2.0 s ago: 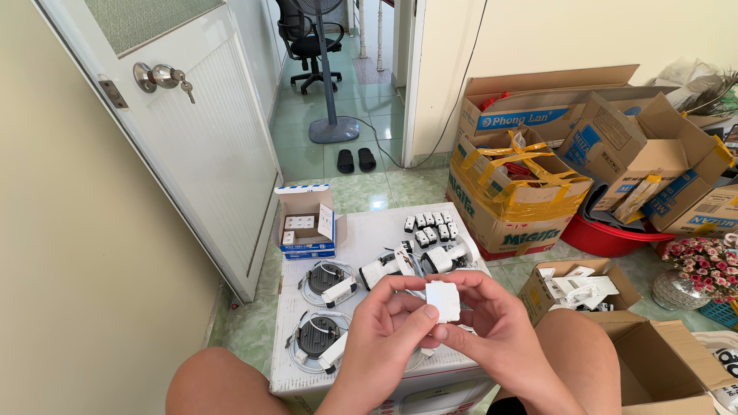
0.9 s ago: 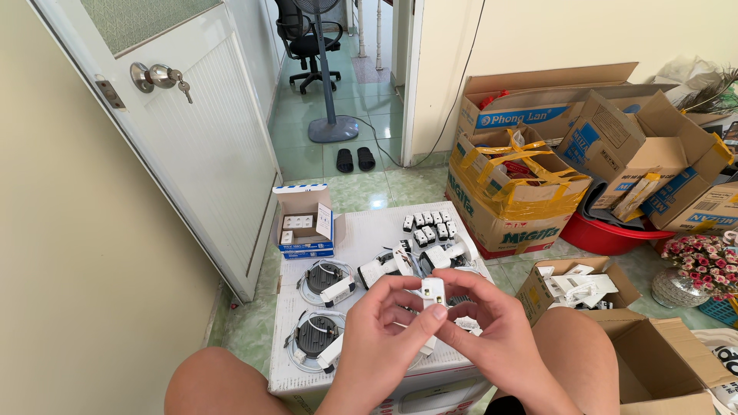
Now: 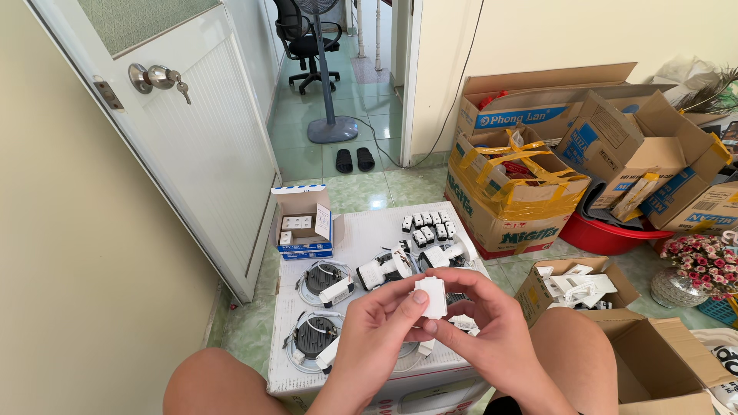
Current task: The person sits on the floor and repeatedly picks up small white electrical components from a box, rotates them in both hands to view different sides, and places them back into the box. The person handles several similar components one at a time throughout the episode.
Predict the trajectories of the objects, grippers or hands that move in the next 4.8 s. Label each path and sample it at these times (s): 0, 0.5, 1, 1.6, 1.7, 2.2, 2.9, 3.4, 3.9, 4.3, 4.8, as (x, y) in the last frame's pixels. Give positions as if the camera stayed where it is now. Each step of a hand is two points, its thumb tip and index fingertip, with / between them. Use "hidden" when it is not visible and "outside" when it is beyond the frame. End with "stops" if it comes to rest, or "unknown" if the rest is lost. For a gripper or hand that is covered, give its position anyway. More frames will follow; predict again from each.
white socket module: (431, 297) (426, 294) (374, 266) (295, 235) (296, 231) hidden hidden hidden hidden hidden hidden
left hand: (424, 295)/(432, 276) (423, 302)/(428, 282) (376, 273)/(374, 265) (268, 239)/(271, 231) (269, 239)/(271, 230) (280, 249)/(281, 236) (293, 263)/(295, 252) (291, 262)/(293, 248) (281, 247)/(276, 241) (274, 242)/(277, 241) (287, 244)/(278, 242)
right hand: (426, 321)/(432, 277) (420, 316)/(428, 276) (382, 289)/(375, 250) (297, 245)/(293, 226) (299, 241)/(297, 223) (293, 247)/(296, 245) (317, 220)/(320, 201) (324, 240)/(320, 237) (332, 242)/(329, 235) stops

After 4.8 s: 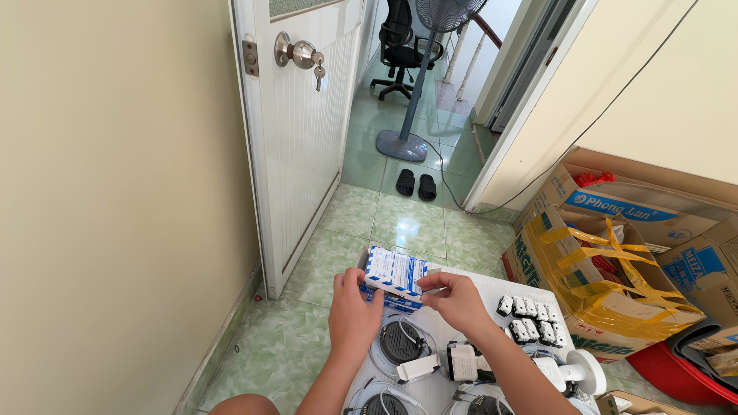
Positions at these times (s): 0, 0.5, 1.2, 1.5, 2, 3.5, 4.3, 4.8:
blue and white box of sockets: (394, 274) (394, 275) (391, 275) (448, 246) (415, 290) (399, 308) stops
blue and white cardboard box: (398, 305) (398, 305) (381, 301) (396, 282) (386, 256) (395, 272) (408, 275) (408, 275)
left hand: (380, 290)/(369, 282) (374, 293)/(365, 278) (357, 276)/(359, 275) (367, 278)/(364, 278) (351, 256)/(350, 274) (374, 275)/(375, 284) (386, 278)/(372, 262) (380, 276)/(372, 277)
right hand: (421, 299)/(419, 286) (424, 301)/(410, 300) (401, 309)/(406, 250) (447, 286)/(468, 230) (419, 319)/(429, 268) (402, 297)/(414, 267) (443, 267)/(446, 250) (443, 262)/(443, 266)

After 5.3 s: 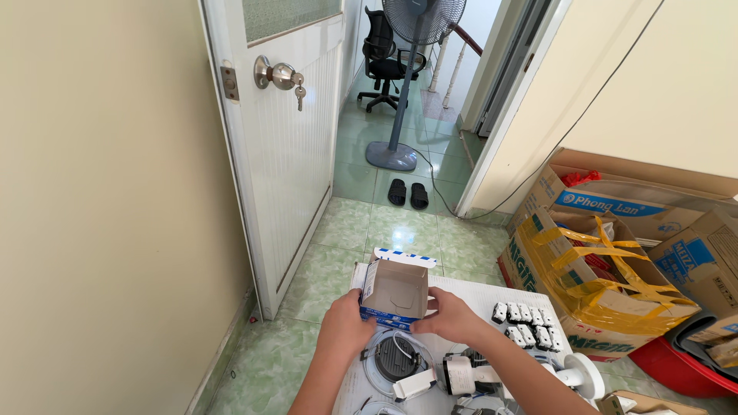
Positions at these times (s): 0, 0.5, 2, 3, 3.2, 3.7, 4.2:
blue and white cardboard box: (395, 292) (395, 290) (410, 300) stops
black and white switch module: (499, 312) hidden outside outside outside outside outside
left hand: (371, 319)/(365, 305) (355, 319)/(348, 287) outside/(556, 402) outside outside outside outside
right hand: (412, 331)/(414, 297) (465, 307)/(451, 280) (555, 391)/outside outside outside outside outside

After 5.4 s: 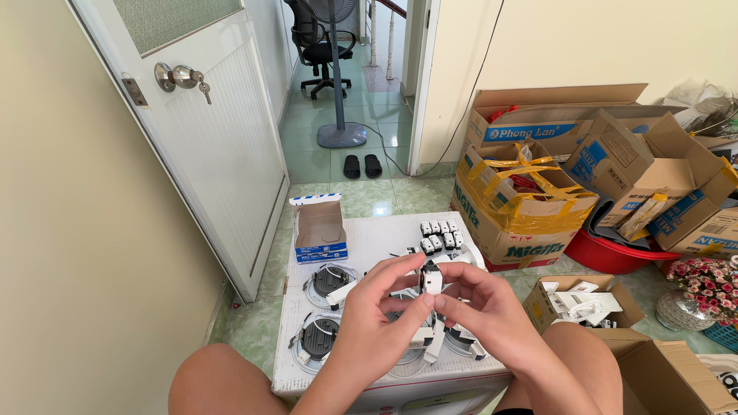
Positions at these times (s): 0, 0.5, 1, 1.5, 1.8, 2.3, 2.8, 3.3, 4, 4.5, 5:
left hand: (430, 298)/(427, 258) (432, 296)/(428, 260) (436, 301)/(432, 263) (435, 295)/(427, 260) (438, 296)/(433, 261) (431, 295)/(427, 264) (424, 288)/(427, 269) (434, 298)/(419, 270) (434, 297)/(421, 274) (423, 292)/(422, 275) (420, 292)/(419, 285)
right hand: (435, 299)/(430, 274) (437, 302)/(428, 268) (437, 295)/(430, 275) (432, 306)/(429, 266) (430, 305)/(434, 264) (429, 311)/(436, 266) (430, 310)/(437, 271) (429, 308)/(433, 268) (427, 309)/(430, 270) stops

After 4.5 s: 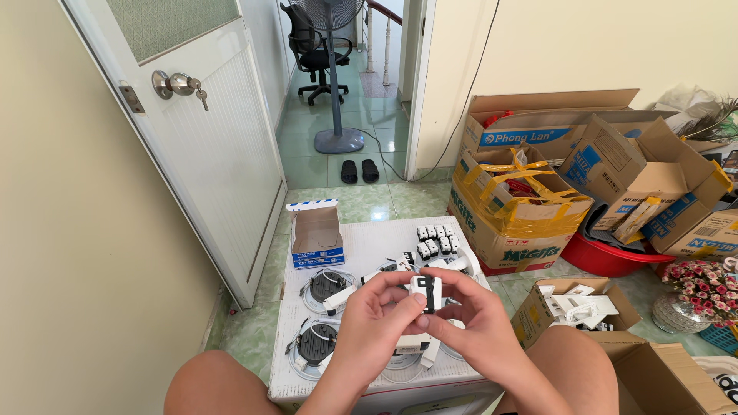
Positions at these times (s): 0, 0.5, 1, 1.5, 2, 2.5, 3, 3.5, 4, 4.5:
black and white switch module: (426, 294) (431, 294) (426, 298) (426, 291) (418, 300) (392, 269) (332, 245) (303, 240) (300, 235) (296, 234)
left hand: (421, 297)/(420, 280) (418, 297)/(417, 290) (416, 286)/(424, 301) (421, 298)/(426, 289) (411, 284)/(420, 298) (390, 281)/(396, 268) (302, 239)/(290, 232) (292, 252)/(291, 244) (291, 252)/(293, 247) (289, 250)/(278, 243)
right hand: (421, 319)/(423, 274) (425, 319)/(429, 278) (421, 324)/(423, 278) (424, 317)/(423, 274) (412, 326)/(414, 280) (393, 294)/(392, 256) (331, 260)/(331, 234) (307, 248)/(303, 242) (306, 245)/(306, 243) (331, 229)/(335, 230)

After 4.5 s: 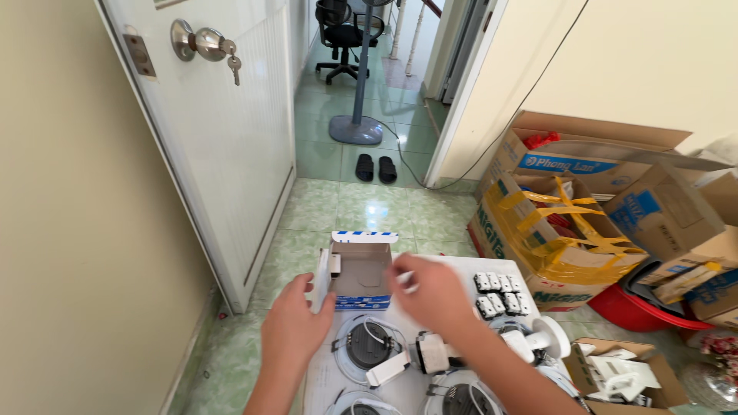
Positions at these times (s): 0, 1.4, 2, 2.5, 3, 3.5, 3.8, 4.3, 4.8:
blue and white cardboard box: (360, 273) (387, 298) stops
black and white switch module: hidden (510, 383) outside outside outside outside outside outside outside
left hand: (333, 294)/(315, 277) outside/(542, 407) outside outside outside outside outside outside outside
right hand: (392, 275)/(394, 275) (530, 410)/(522, 400) outside outside outside outside outside outside outside

